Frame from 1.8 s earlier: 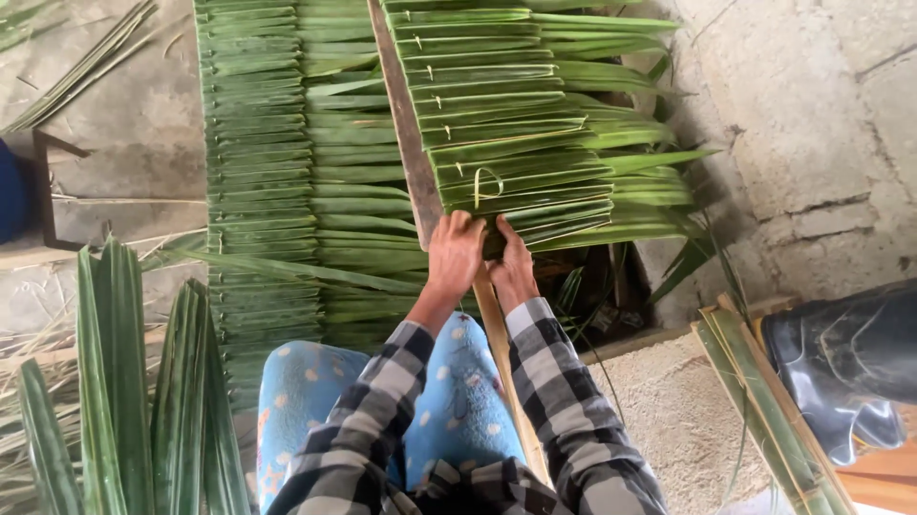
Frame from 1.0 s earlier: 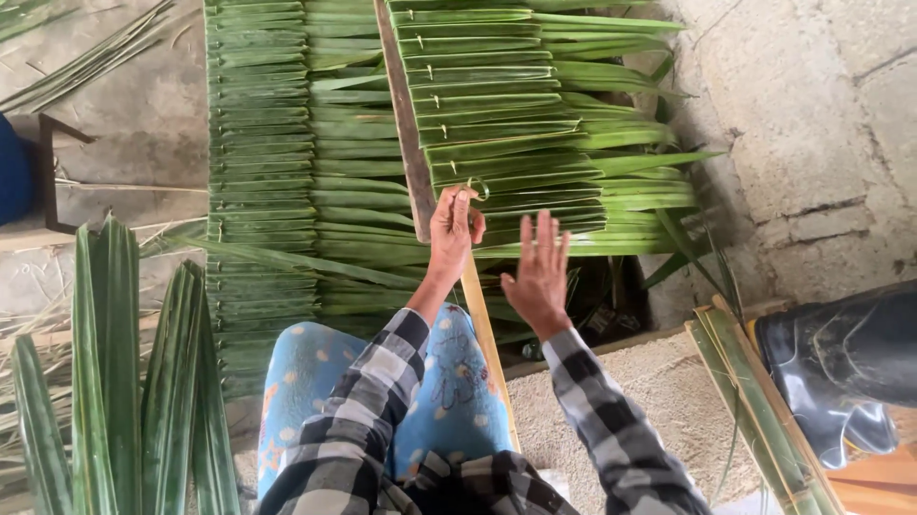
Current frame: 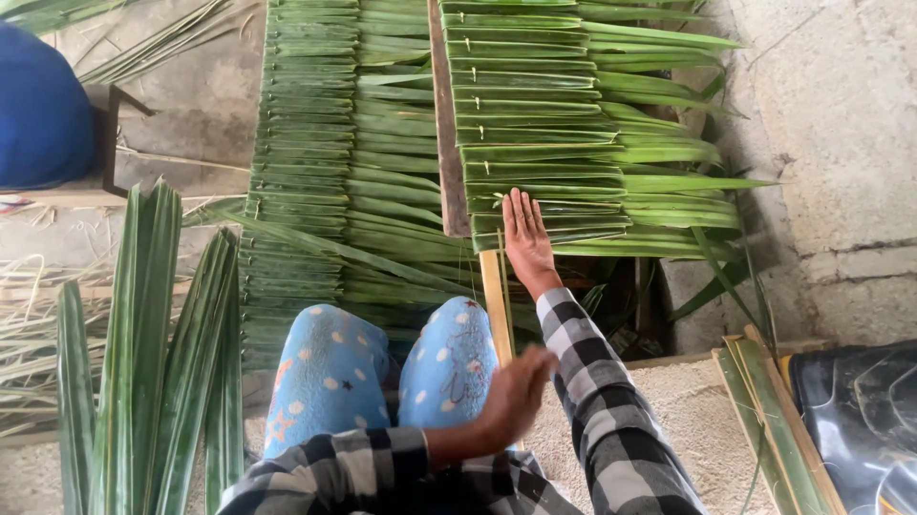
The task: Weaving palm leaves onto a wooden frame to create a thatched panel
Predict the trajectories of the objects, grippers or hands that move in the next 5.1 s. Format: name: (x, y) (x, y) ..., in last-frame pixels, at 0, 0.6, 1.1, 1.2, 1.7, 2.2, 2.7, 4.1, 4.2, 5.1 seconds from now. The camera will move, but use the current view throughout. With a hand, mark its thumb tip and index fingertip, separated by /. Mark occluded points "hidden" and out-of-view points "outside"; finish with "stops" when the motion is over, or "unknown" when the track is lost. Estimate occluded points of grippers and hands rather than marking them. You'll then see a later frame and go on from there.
thin green stitching strip: (504, 293) (512, 330) (517, 331) (530, 332) (572, 132) stops
pair of long green palm leaves: (76, 422) (76, 422) (76, 422) (76, 422) (76, 422) (76, 422) (76, 422) outside outside outside
left hand: (546, 361)/(556, 373) (583, 452)/(578, 454) (599, 458)/(595, 469) (618, 465)/(626, 465) (445, 217)/(427, 165) (75, 415)/(77, 415) (101, 455)/(80, 471) (81, 440)/(28, 480) (87, 441)/(42, 480) (19, 414)/(14, 433)
right hand: (522, 224)/(505, 197) (516, 224)/(507, 196) (523, 235)/(508, 195) (529, 235)/(512, 194) (546, 320)/(575, 294) (518, 334)/(522, 317) (392, 328)/(388, 319) stops

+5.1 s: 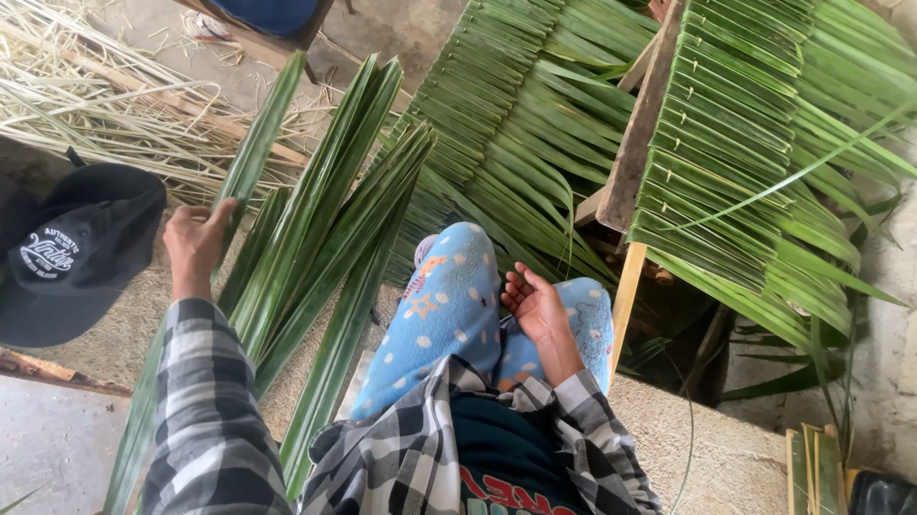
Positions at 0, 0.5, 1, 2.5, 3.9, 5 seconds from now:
pair of long green palm leaves: (160, 343) (236, 246) (145, 257) (314, 320) (344, 313) (424, 245)
left hand: (232, 199)/(211, 212) (259, 196)/(247, 185) (359, 64)/(325, 46) (454, 298)/(460, 270) (469, 274)/(487, 242) (594, 258)/(616, 239)
right hand: (525, 272)/(519, 265) (528, 268)/(521, 261) (531, 264)/(523, 259) (536, 275)/(523, 239) (523, 268)/(523, 262) (638, 263)/(636, 259)

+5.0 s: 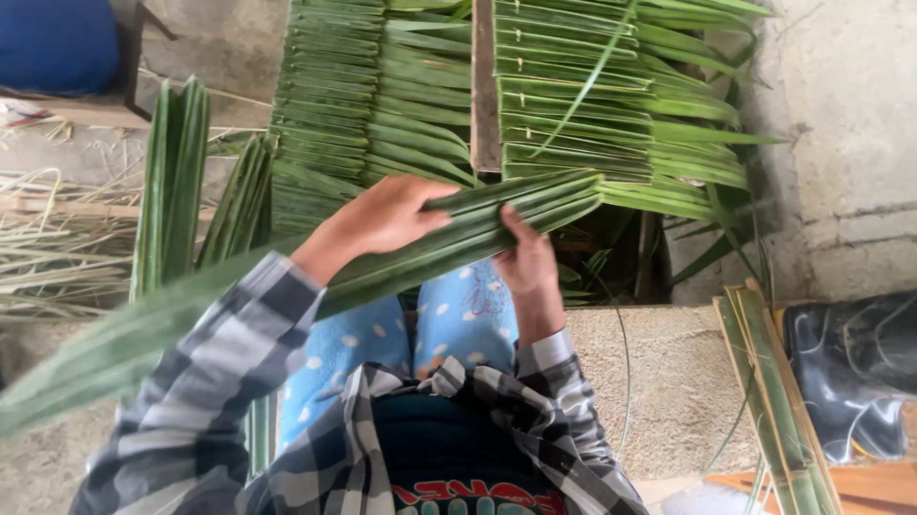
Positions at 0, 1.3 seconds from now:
pair of long green palm leaves: (265, 272) (336, 206)
left hand: (445, 219)/(464, 191) (514, 241)/(521, 189)
right hand: (504, 204)/(506, 199) (573, 201)/(564, 212)

